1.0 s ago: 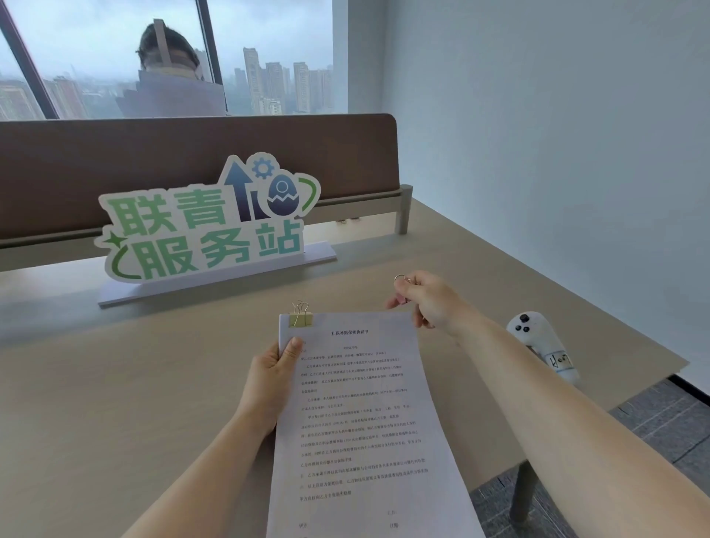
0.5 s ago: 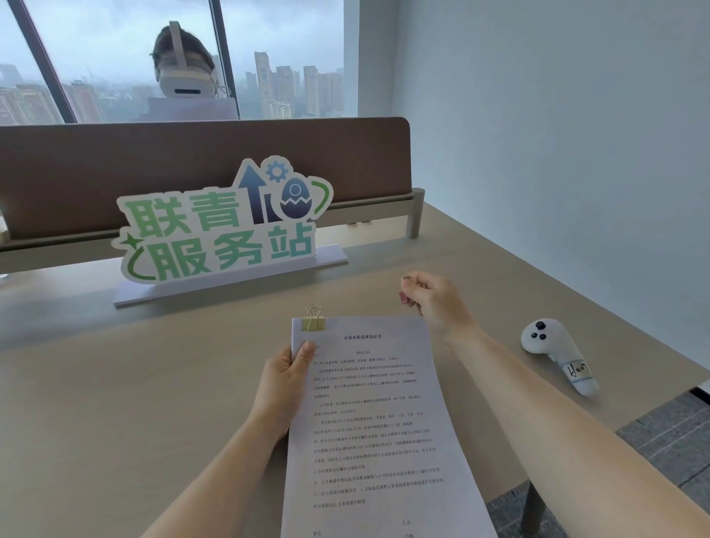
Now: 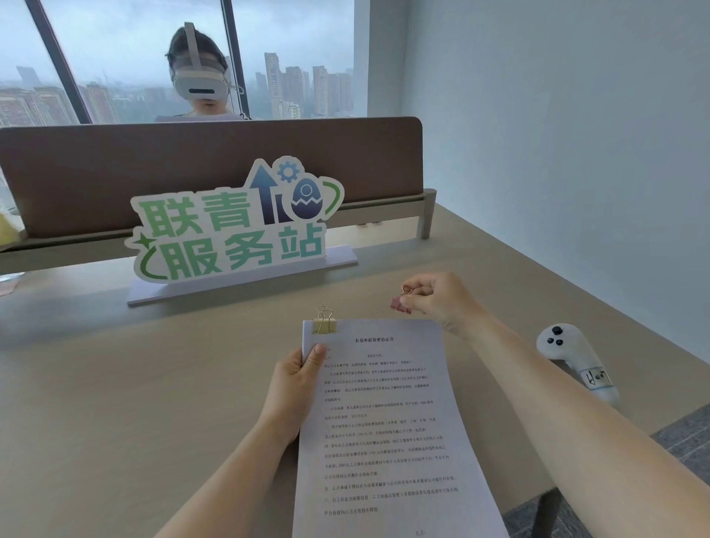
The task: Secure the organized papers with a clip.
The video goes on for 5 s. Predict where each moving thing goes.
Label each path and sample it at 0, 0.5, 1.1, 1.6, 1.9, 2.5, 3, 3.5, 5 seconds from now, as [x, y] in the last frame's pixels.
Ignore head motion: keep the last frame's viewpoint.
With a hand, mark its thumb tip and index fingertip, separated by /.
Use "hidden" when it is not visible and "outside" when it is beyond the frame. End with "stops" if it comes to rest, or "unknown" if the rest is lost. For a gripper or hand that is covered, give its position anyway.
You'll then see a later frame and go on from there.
stack of printed papers with yellow clip: [386, 427] [386, 427] [385, 424] [384, 431] [378, 429] [287, 436] [167, 442] [65, 434] [35, 418]
red binder clip: [401, 303] [394, 312] [412, 319] [416, 324] [406, 318] [307, 309] [206, 310] [110, 317] [85, 330]
left hand: [323, 348]/[335, 354] [324, 348]/[336, 354] [317, 347]/[332, 351] [320, 347]/[333, 352] [311, 347]/[324, 355] [190, 353]/[220, 363] [78, 461]/[98, 446] outside outside
right hand: [401, 301]/[404, 296] [400, 307]/[394, 299] [411, 312]/[407, 308] [414, 316]/[406, 308] [429, 321]/[420, 328] [346, 375]/[333, 378] [248, 381]/[231, 384] [151, 380]/[143, 397] [104, 385]/[130, 385]

